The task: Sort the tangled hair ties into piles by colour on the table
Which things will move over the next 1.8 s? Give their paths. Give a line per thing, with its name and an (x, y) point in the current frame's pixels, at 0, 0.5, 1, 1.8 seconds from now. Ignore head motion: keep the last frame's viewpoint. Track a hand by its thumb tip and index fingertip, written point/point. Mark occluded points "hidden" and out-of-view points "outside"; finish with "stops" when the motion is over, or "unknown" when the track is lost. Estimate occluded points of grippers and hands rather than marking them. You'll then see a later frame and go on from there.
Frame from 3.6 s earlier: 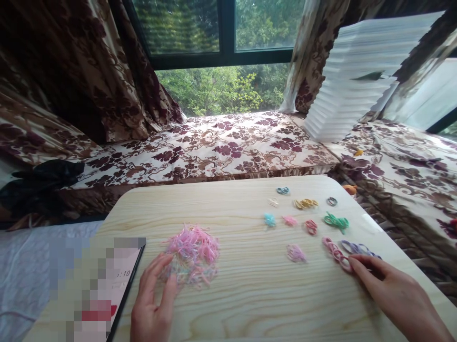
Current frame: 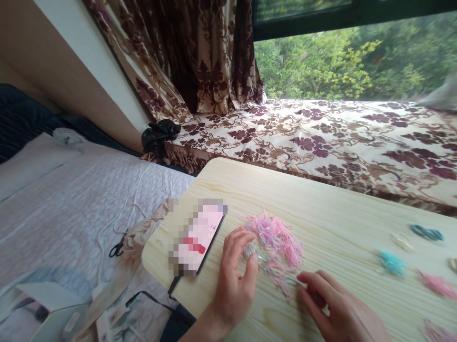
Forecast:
small turquoise elastic band: (293, 280) (294, 284) (368, 300) (402, 272)
right hand: (299, 283)/(296, 283) (298, 286)/(302, 300) (373, 302)/(369, 310) (395, 271)/(404, 270)

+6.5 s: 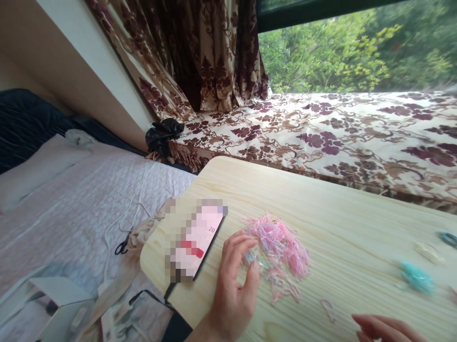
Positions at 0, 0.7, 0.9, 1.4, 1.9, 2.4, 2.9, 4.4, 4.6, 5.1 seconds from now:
small lilac elastic band: (328, 310) (329, 305) (330, 304) (329, 301) outside outside hidden hidden hidden hidden
left hand: (250, 260)/(257, 242) (250, 257)/(254, 240) (252, 257)/(254, 241) (253, 257)/(253, 241) (255, 258)/(253, 241) (257, 260)/(253, 241) (251, 258)/(248, 239) (252, 258)/(257, 241) stops

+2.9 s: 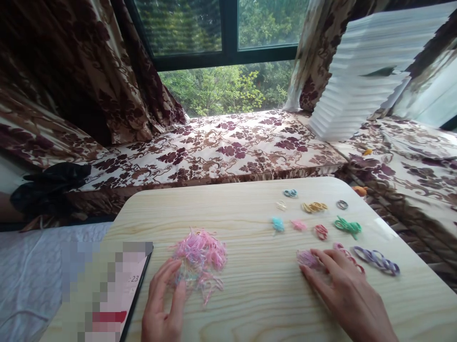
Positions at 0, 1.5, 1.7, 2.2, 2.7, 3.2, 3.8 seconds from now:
small pink elastic band: hidden hidden hidden hidden hidden (184, 264) (203, 260)
left hand: (180, 280)/(177, 263) (177, 279)/(179, 260) (177, 279)/(178, 261) (174, 282)/(177, 261) (169, 285)/(170, 260) stops

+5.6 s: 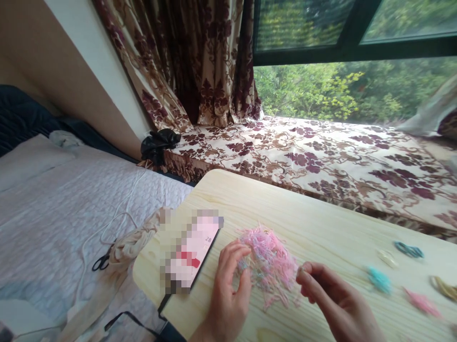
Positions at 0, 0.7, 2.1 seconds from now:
small pink elastic band: (298, 272) (416, 296) hidden
right hand: (300, 268)/(296, 278) (422, 297)/(412, 302) (282, 295)/(276, 294)

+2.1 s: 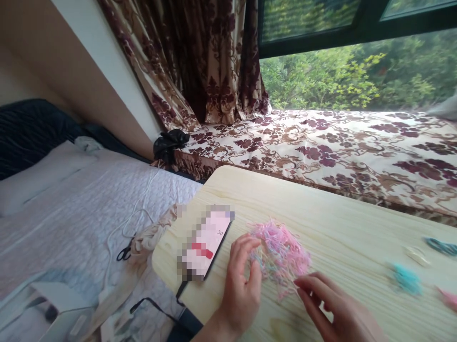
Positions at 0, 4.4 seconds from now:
right hand: (296, 289)/(290, 287) (454, 294)/(443, 292)

